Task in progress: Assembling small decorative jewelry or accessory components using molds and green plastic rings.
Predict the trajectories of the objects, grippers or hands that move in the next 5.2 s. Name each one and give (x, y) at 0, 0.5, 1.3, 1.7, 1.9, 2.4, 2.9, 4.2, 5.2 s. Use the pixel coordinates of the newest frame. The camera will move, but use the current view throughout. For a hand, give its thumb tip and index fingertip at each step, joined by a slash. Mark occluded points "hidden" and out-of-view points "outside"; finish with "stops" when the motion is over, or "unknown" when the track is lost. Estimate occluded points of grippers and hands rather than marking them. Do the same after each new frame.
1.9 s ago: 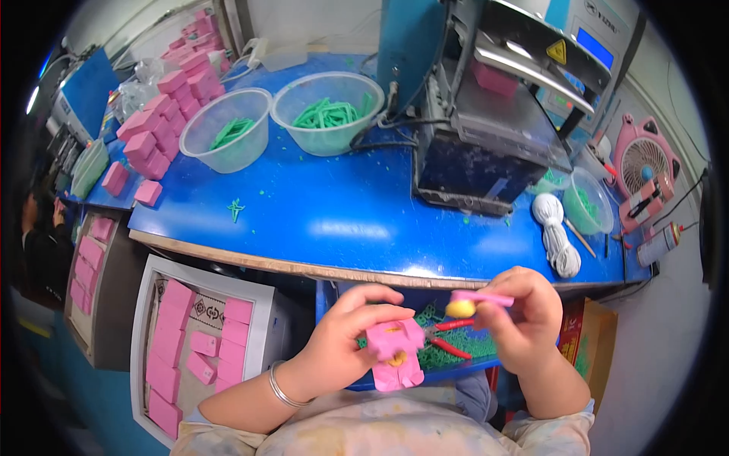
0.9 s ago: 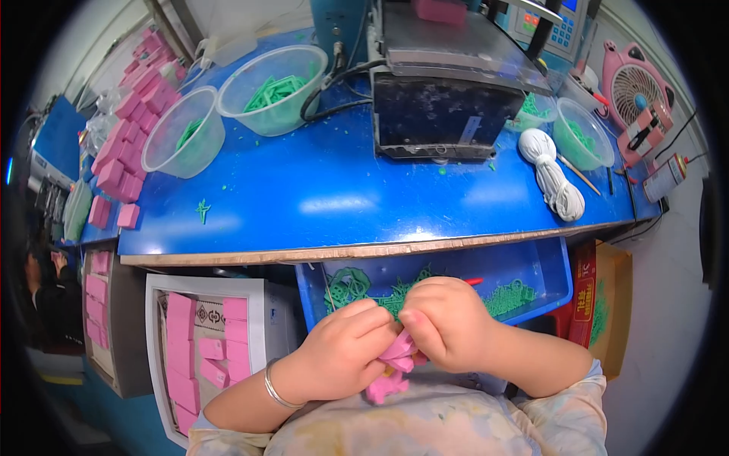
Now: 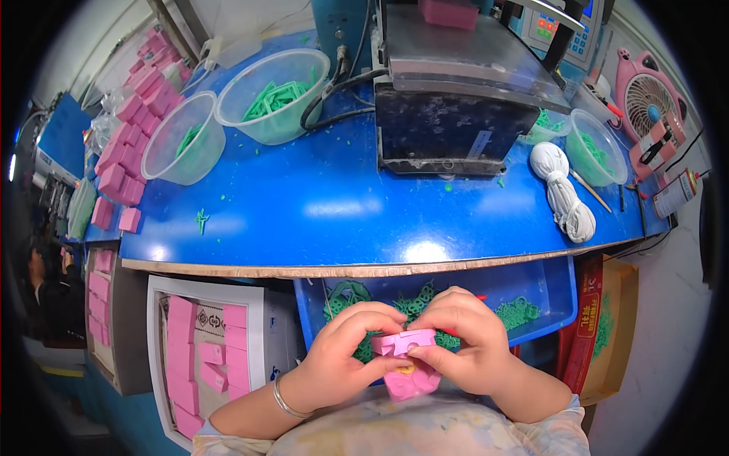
pink rubber mold: (407, 360) (408, 367) (412, 372) (405, 337) (408, 343) (422, 349) (435, 361) (394, 266) (518, 81)
pink rubber mold: (449, 13) (449, 13) (449, 13) (449, 13) (449, 13) (449, 13) (449, 13) (449, 13) (358, 206)
clear plastic plate: (469, 55) (469, 55) (469, 55) (469, 55) (469, 55) (469, 55) (469, 55) (429, 312) (510, 172)
left hand: (406, 358)/(400, 323) (407, 358)/(404, 329) (412, 372)/(433, 329) (405, 364)/(417, 300) (414, 369)/(422, 311) (426, 395)/(424, 306) (424, 391)/(438, 323) (412, 306)/(373, 205) (377, 233)/(340, 199)
right hand: (410, 351)/(414, 326) (402, 368)/(412, 340) (417, 359)/(413, 341) (423, 355)/(428, 328) (418, 360)/(433, 329) (455, 307)/(408, 302) (437, 339)/(403, 351) (472, 376)/(428, 339) (615, 249)/(526, 180)

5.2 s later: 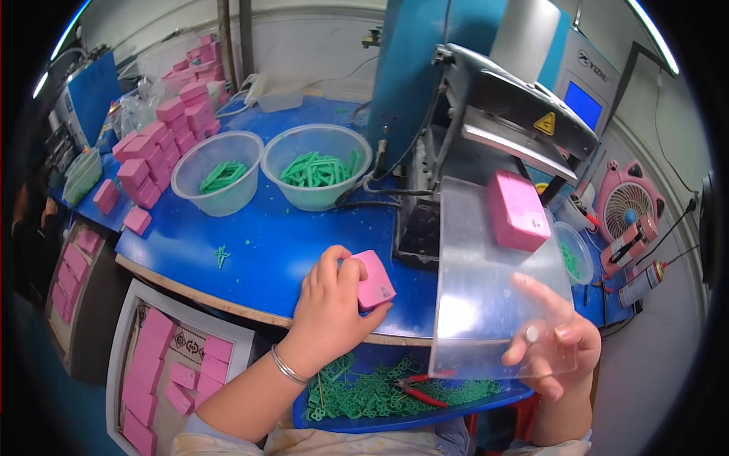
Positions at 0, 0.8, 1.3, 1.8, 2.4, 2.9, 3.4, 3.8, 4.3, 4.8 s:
pink rubber mold: (370, 280) (304, 374) (184, 337) (193, 333) stops
pink rubber mold: (183, 376) (183, 376) (185, 374) (187, 373) (368, 377) (343, 414) (347, 422) (337, 437) (333, 425) (392, 377)
pink mold insert with yellow plug: hidden hidden hidden hidden hidden (380, 414) (452, 358) (461, 315) (464, 308) (475, 303)
clear plastic plate: (501, 279) hidden hidden hidden (486, 184) stops
left hand: (379, 305)/(358, 271) (313, 393)/(308, 374) (200, 347)/(171, 324) (199, 383)/(175, 357) (375, 412)/(383, 373) (370, 422)/(344, 402) (332, 410)/(332, 398) (321, 440)/(357, 438) (338, 448)/(355, 421) (396, 415)/(406, 361)
right hand: (566, 330)/(508, 282) (577, 236)/(564, 226) unknown

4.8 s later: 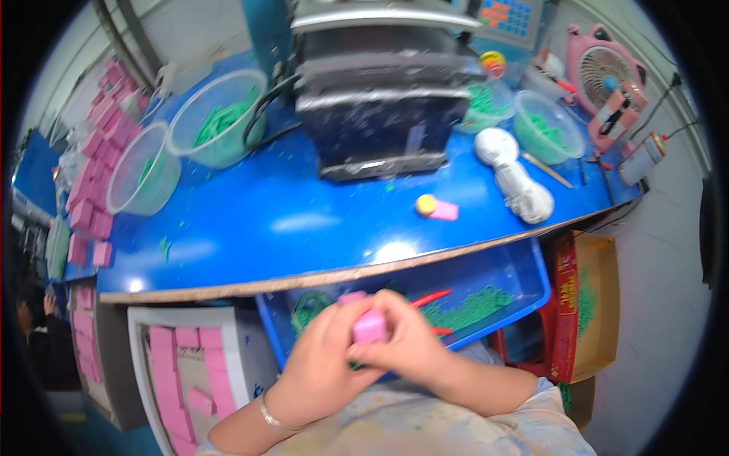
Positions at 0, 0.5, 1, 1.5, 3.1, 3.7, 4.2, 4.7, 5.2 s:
pink rubber mold: (366, 320) (353, 328) (353, 323) (365, 314) (283, 350) (316, 375) (313, 359) stops
red-handled cutting pliers: (431, 311) (431, 311) (431, 311) (431, 311) (431, 311) (431, 311) (410, 313) (383, 331) (407, 311)
green molded ring: hidden hidden hidden (365, 326) hidden (350, 344) (344, 332) (340, 328) (346, 333)
left hand: (383, 364)/(368, 300) (383, 370)/(346, 285) (379, 354)/(340, 277) (373, 353)/(345, 293) (258, 300)/(308, 289) (350, 355)/(344, 311) (343, 346)/(340, 326) stops
right hand: (344, 349)/(371, 331) (375, 321)/(373, 330) (388, 336)/(373, 329) (434, 292)/(373, 297) (325, 365)/(317, 336) (356, 335)/(349, 314) (411, 328)/(429, 324) (392, 347)/(396, 347) (405, 322)/(425, 320)

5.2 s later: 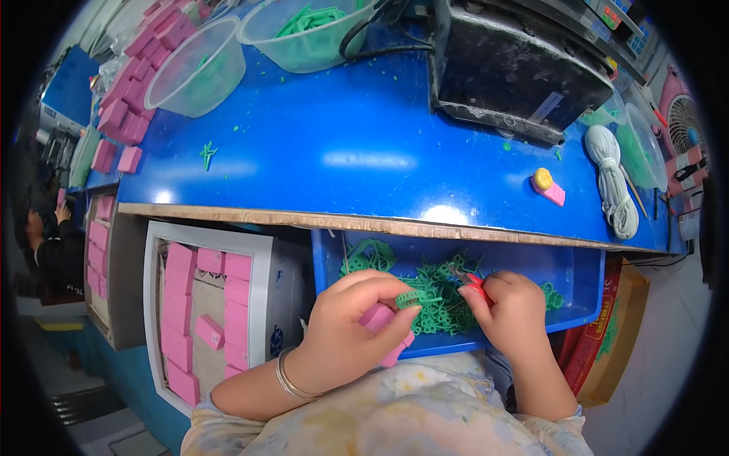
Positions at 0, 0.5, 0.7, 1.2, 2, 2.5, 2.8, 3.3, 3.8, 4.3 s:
pink rubber mold: (386, 333) (381, 367) (365, 383) (393, 324) (412, 325) (423, 339) (429, 333) (424, 342) (427, 377) (431, 343)
pink mold insert with yellow plug: (547, 186) (547, 186) (547, 186) (547, 186) (547, 186) (536, 199) (443, 308) (434, 323) hidden hidden
red-handled cutting pliers: (475, 287) (489, 294) stops
green molded ring: (415, 299) (566, 230) (673, 156) hidden hidden hidden hidden hidden hidden hidden
left hand: (406, 310)/(408, 296) (399, 333)/(402, 296) (357, 402)/(394, 362) (378, 349)/(400, 287) (420, 317)/(418, 277) (406, 324)/(425, 304) (402, 314)/(420, 298) (407, 331)/(430, 299) (424, 364)/(424, 348) (424, 337)/(427, 305)
right hand: (466, 298)/(485, 301) (571, 244)/(575, 245) (682, 177)/(679, 178) (476, 335)/(480, 305) (420, 318)/(433, 290) (542, 213)/(549, 203) (473, 323)/(476, 303) (415, 364)/(441, 329) (433, 333)/(447, 334) (428, 337)/(447, 309)

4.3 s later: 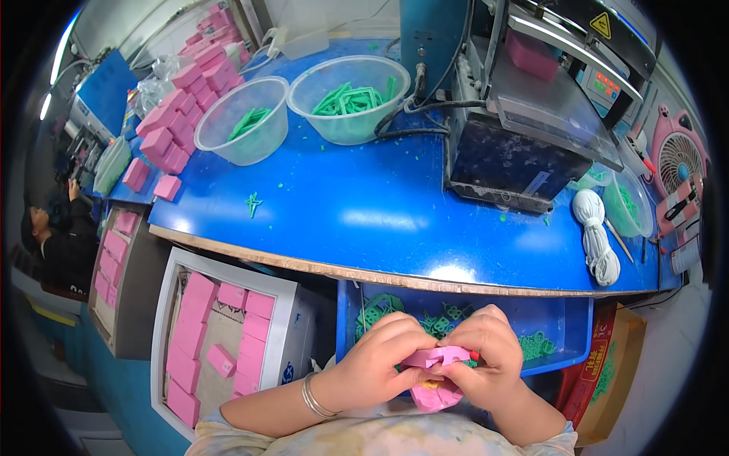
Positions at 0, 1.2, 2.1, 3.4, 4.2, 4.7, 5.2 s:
pink rubber mold: (532, 56) (532, 56) (532, 56) (541, 69) (437, 213) (437, 213) (428, 218)
pink rubber mold: (435, 375) (434, 368) (440, 334) (403, 330) (410, 248) (468, 324) (581, 125)
clear plastic plate: (550, 105) (550, 105) (550, 105) (553, 121) (428, 352) (470, 340) (578, 212)
left hand: (429, 372)/(433, 345) (426, 364)/(439, 330) (437, 359)/(445, 310) (429, 394)/(393, 264) (422, 288)/(404, 197) (448, 361)/(477, 342) (444, 259)/(426, 214)
right hand: (432, 370)/(449, 347) (438, 357)/(448, 340) (443, 345)/(468, 323) (610, 169)/(575, 182) (473, 408)/(423, 368) (450, 403)/(425, 383) (648, 280)/(578, 215)

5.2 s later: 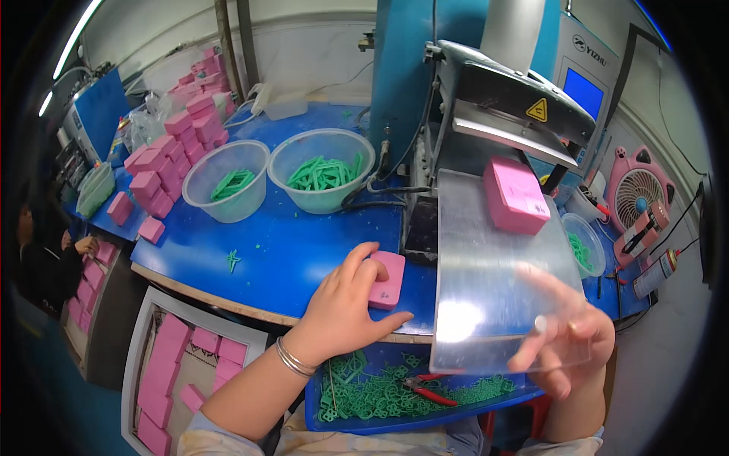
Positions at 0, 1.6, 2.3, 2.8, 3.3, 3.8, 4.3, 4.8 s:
pink rubber mold: (383, 280) (202, 359) stops
pink rubber mold: (191, 398) (197, 401) (386, 398) (358, 403) (364, 407) (374, 450) (350, 445) (405, 381)
pink mold insert with yellow plug: hidden hidden hidden (399, 413) (428, 414) (482, 314) stops
clear plastic plate: (505, 274) hidden (489, 186) stops
left hand: (398, 315)/(381, 277) (200, 395)/(179, 383) (401, 401)/(403, 369) (386, 420)/(384, 393) (369, 415)/(370, 387) outside/(413, 436) outside/(372, 436) (420, 434)/(405, 367)
right hand: (582, 317)/(513, 272) (565, 226)/(552, 232) (388, 398)/(400, 377) (395, 412)/(403, 431) (439, 401)/(429, 430) (490, 315)/(501, 304) (470, 321)/(489, 312) (403, 387)/(403, 378)

